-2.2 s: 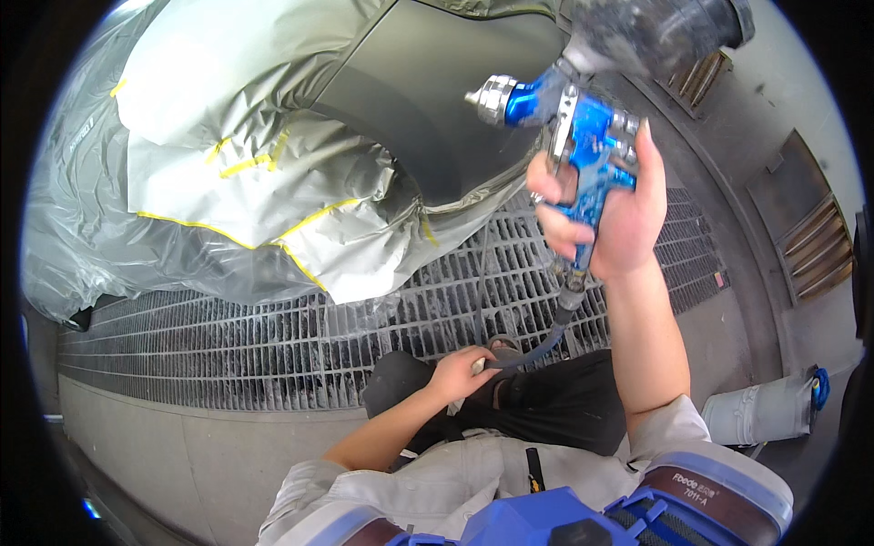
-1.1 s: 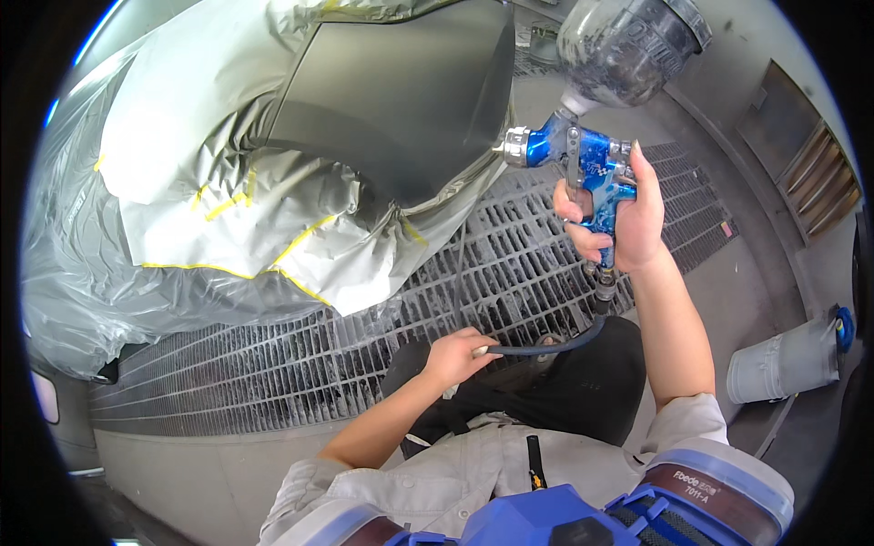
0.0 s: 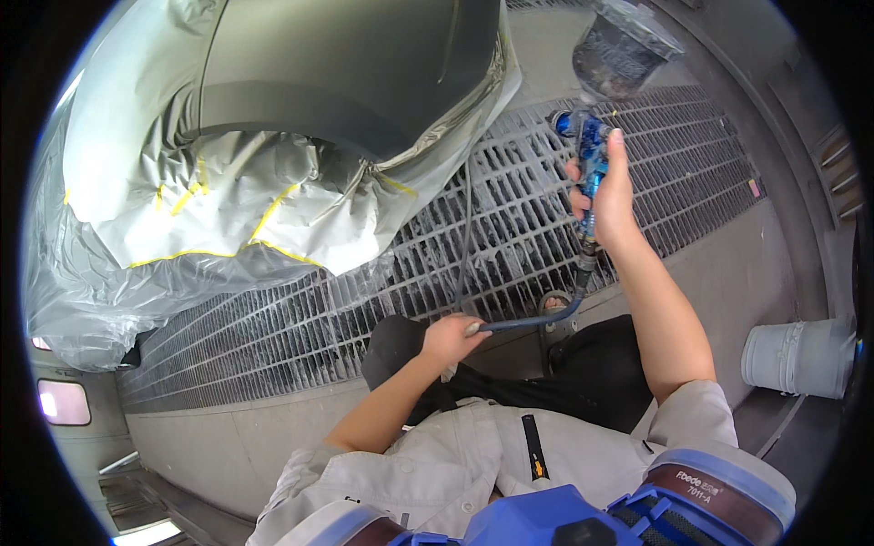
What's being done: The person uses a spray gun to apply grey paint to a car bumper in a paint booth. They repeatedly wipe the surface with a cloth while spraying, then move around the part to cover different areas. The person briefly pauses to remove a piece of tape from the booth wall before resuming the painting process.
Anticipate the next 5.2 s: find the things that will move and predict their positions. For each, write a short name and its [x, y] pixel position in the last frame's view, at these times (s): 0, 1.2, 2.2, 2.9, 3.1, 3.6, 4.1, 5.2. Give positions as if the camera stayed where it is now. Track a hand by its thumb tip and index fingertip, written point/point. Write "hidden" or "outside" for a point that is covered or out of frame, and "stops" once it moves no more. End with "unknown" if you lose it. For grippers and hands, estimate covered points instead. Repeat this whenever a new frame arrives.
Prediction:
blue spray gun with paint cup: [593, 126] [593, 116] [658, 1] outside hidden outside outside outside
air hose: [519, 324] [531, 295] [569, 313] [696, 198] [715, 144] [704, 71] [696, 68] [688, 171]
beige wiping cloth: [449, 371] [472, 344] [508, 398] [648, 278] hidden hidden hidden hidden
left hand: [488, 338]/[482, 328] [509, 310]/[499, 302] [544, 331]/[538, 317] [664, 197]/[651, 185] [691, 148]/[678, 141] [696, 76]/[681, 81] [706, 76]/[697, 87] [702, 183]/[694, 198]
right hand: [614, 132]/[574, 165] [616, 109]/[585, 132] [683, 7]/[641, 22] unknown

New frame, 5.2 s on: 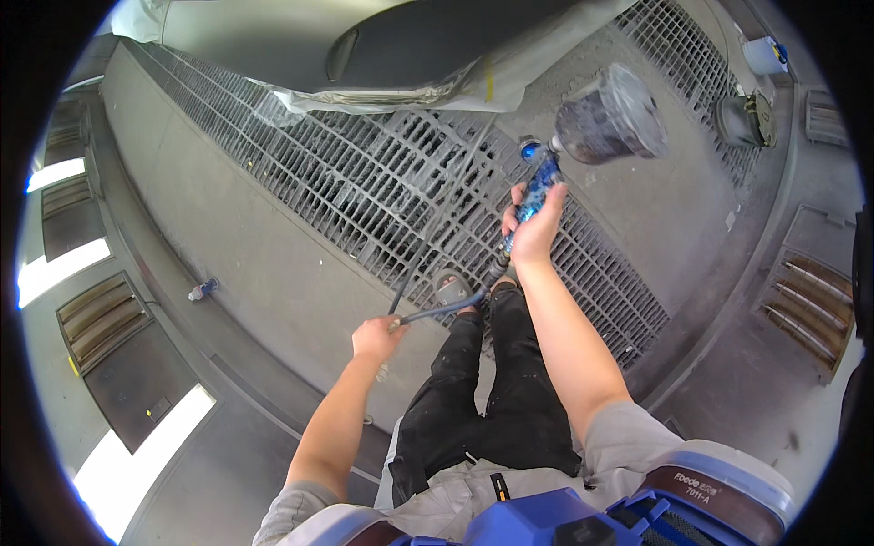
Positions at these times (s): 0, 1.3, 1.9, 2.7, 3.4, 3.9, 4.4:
blue spray gun with paint cup: [557, 157] [540, 159] [622, 153] [681, 127] [720, 70] [721, 96] [717, 101]
air hose: [426, 314] [478, 307] [522, 297] [541, 305] [577, 310] [576, 303] [577, 280]
left hand: [408, 330]/[399, 324] [465, 329]/[453, 323] [517, 321]/[499, 316] [526, 325]/[512, 317] [561, 328]/[554, 314] [564, 325]/[556, 309] [565, 302]/[549, 291]
right hand: [566, 183]/[515, 192] [557, 174]/[515, 175] [640, 173]/[590, 167] [702, 151]/[648, 160] [749, 91]/[708, 111] [737, 113]/[706, 113] [734, 120]/[692, 120]

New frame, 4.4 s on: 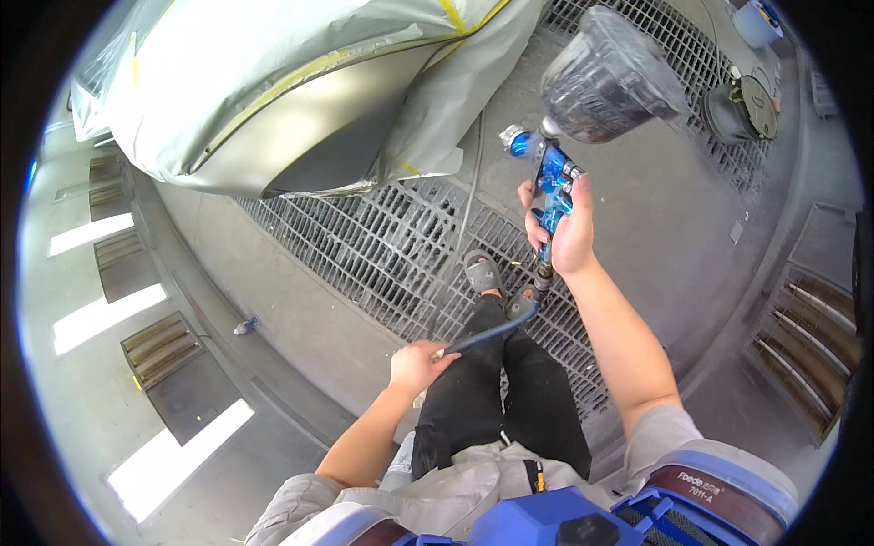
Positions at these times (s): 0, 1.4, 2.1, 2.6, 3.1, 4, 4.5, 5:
blue spray gun with paint cup: [560, 154] [505, 155] [481, 206] [514, 184] [508, 148] [618, 99] [551, 130] [342, 246]
air hose: [475, 340] [492, 328] [470, 353] [502, 359] [491, 387] [456, 304] [467, 346] [430, 429]
beige wiping cloth: hidden hidden hidden [471, 347] [465, 366] [446, 461] [495, 496] [462, 494]
left hand: [458, 359]/[448, 349] [489, 338]/[472, 339] [452, 360]/[440, 359] [499, 320]/[501, 307] [502, 319]/[505, 312] [416, 452]/[425, 449] [466, 498]/[475, 489] [437, 490]/[449, 486]
right hand: [585, 171]/[526, 192] [530, 148]/[493, 171] [499, 208]/[468, 222] [542, 203]/[482, 234] [560, 172]/[467, 226] [671, 113]/[590, 180] [598, 139]/[537, 203] [381, 268]/[354, 279]

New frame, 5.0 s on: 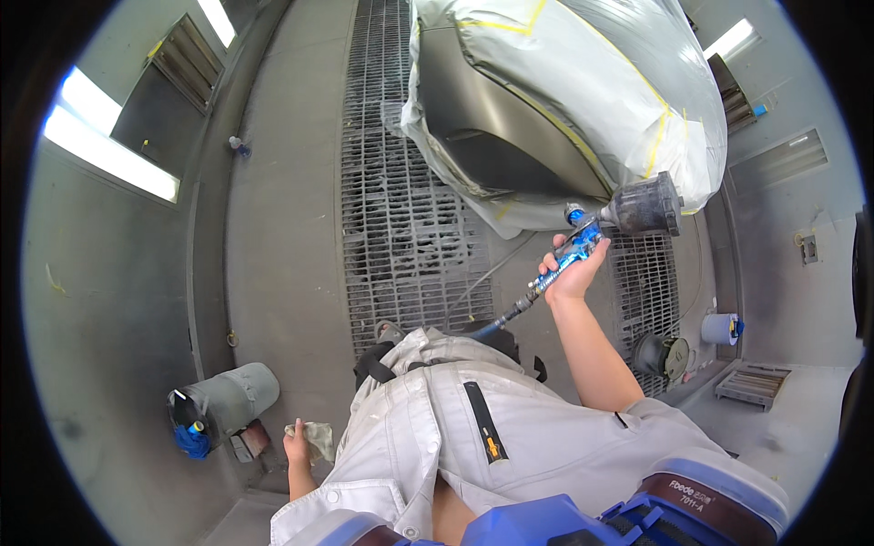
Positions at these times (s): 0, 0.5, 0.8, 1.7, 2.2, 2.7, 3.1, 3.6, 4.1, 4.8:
blue spray gun with paint cup: [598, 225] [514, 189] [461, 144] [373, 96] [366, 88] [374, 64] [287, 41] [211, 102] [204, 125] [203, 127]
air hose: [481, 328] [370, 280] [343, 227] [267, 157] [271, 125] [296, 95] hidden hidden hidden hidden
beige wiping cloth: [318, 440] [293, 371] [266, 349] [190, 259] [202, 191] [229, 114] [254, 38] hidden hidden hidden
left hand: [300, 419]/[308, 424] [278, 356]/[281, 361] [253, 348]/[256, 347] [182, 254]/[192, 252] [202, 178]/[207, 185] [237, 110]/[235, 115] [264, 40]/[273, 16] [214, 107]/[208, 96] [207, 129]/[201, 120] [206, 131]/[199, 124]
right hand: [607, 242]/[570, 232] [524, 200]/[484, 190] [468, 155]/[434, 151] [372, 105]/[356, 103] [360, 96]/[346, 95] [365, 71]/[352, 76] [267, 76]/[271, 73] [228, 62]/[232, 65] [183, 26]/[189, 24] [183, 27]/[187, 25]

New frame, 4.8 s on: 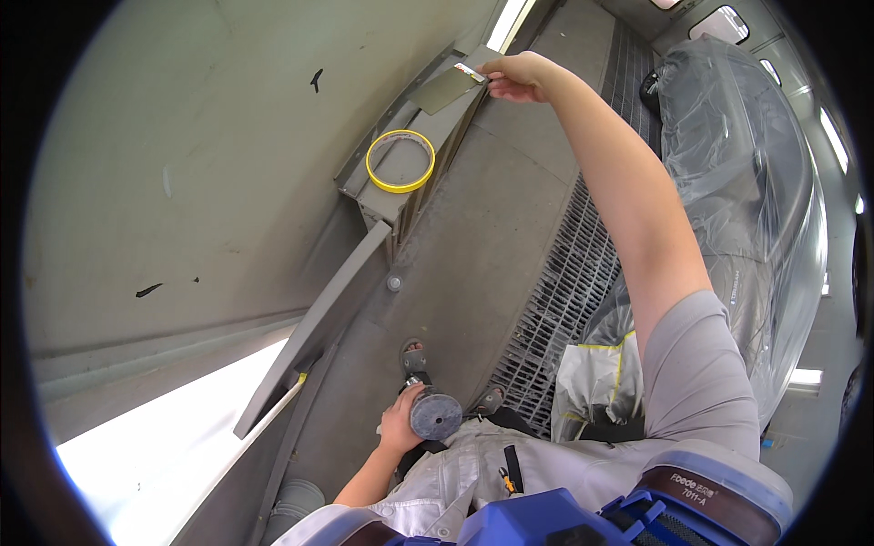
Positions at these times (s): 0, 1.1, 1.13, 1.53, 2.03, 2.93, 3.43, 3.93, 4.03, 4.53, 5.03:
blue spray gun with paint cup: [432, 412] [424, 416] [424, 415] [420, 415] [420, 414] [419, 414] [419, 413] [419, 412] [421, 411] [448, 409] [512, 446]
grey paint sample card: [448, 89] [437, 87] [436, 85] [438, 88] [428, 95] [419, 107] [420, 107] [433, 76] [478, 55] [616, 411] [614, 467]
left hand: [436, 423]/[421, 387] [428, 426]/[413, 390] [428, 425]/[413, 390] [426, 424]/[409, 390] [424, 423]/[408, 388] [424, 423]/[406, 389] [424, 422]/[406, 389] [423, 421]/[407, 388] [424, 420]/[408, 387] [450, 418]/[451, 378] [506, 452]/[524, 421]
right hand: [478, 74]/[487, 78] [464, 47]/[476, 42] [461, 49]/[473, 43] [459, 50]/[467, 42] [444, 58]/[451, 66] [445, 72]/[451, 67] [441, 75]/[452, 77] [461, 41]/[470, 46] [513, 31]/[515, 38] [627, 413]/[623, 408] [602, 480]/[600, 477]

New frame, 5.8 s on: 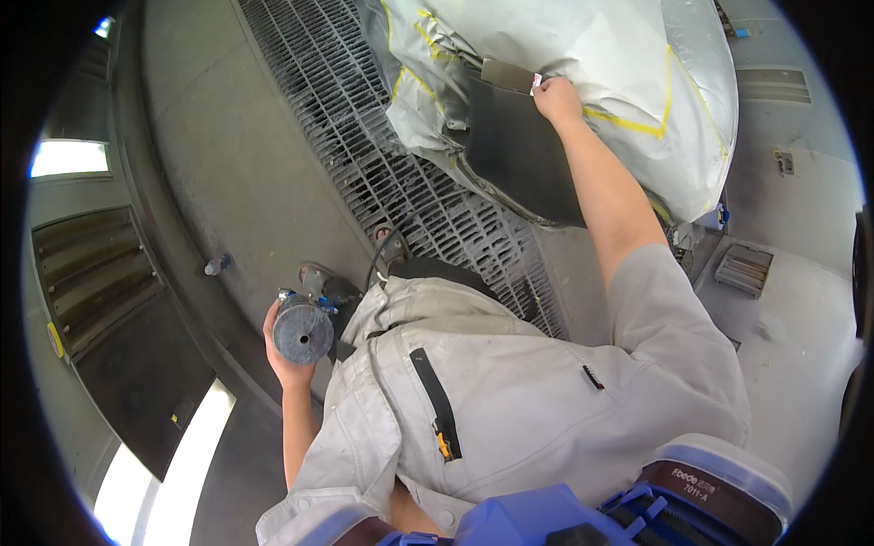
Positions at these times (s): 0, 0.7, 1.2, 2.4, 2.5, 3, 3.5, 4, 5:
blue spray gun with paint cup: [305, 325] [310, 324] [304, 334] [259, 390] [249, 383] [191, 308] [293, 366] [278, 339] [320, 288]
air hose: [378, 253] [379, 255] [379, 253] hidden hidden [308, 292] [425, 322] [482, 297] [482, 297]
beige wiping cloth: hidden hidden hidden hidden hidden [205, 344] [279, 398] [274, 372] hidden
grey paint sample card: [509, 76] [509, 79] [506, 55] [55, 337] [53, 335] [53, 335] [53, 335] [53, 335] hidden
left hand: [316, 330]/[279, 303] [322, 329]/[285, 302] [316, 337]/[277, 312] [268, 388]/[238, 386] [258, 382]/[226, 377] [201, 327]/[166, 301] [297, 378]/[275, 336] [289, 355]/[251, 318] [322, 299]/[308, 268]
right hand: [535, 90]/[540, 91] [536, 86]/[539, 87] [527, 65]/[533, 68] [63, 321]/[71, 323] [113, 310]/[125, 317] [268, 328]/[265, 300] [372, 396]/[377, 385] [449, 417]/[459, 411] [376, 396]/[407, 395]

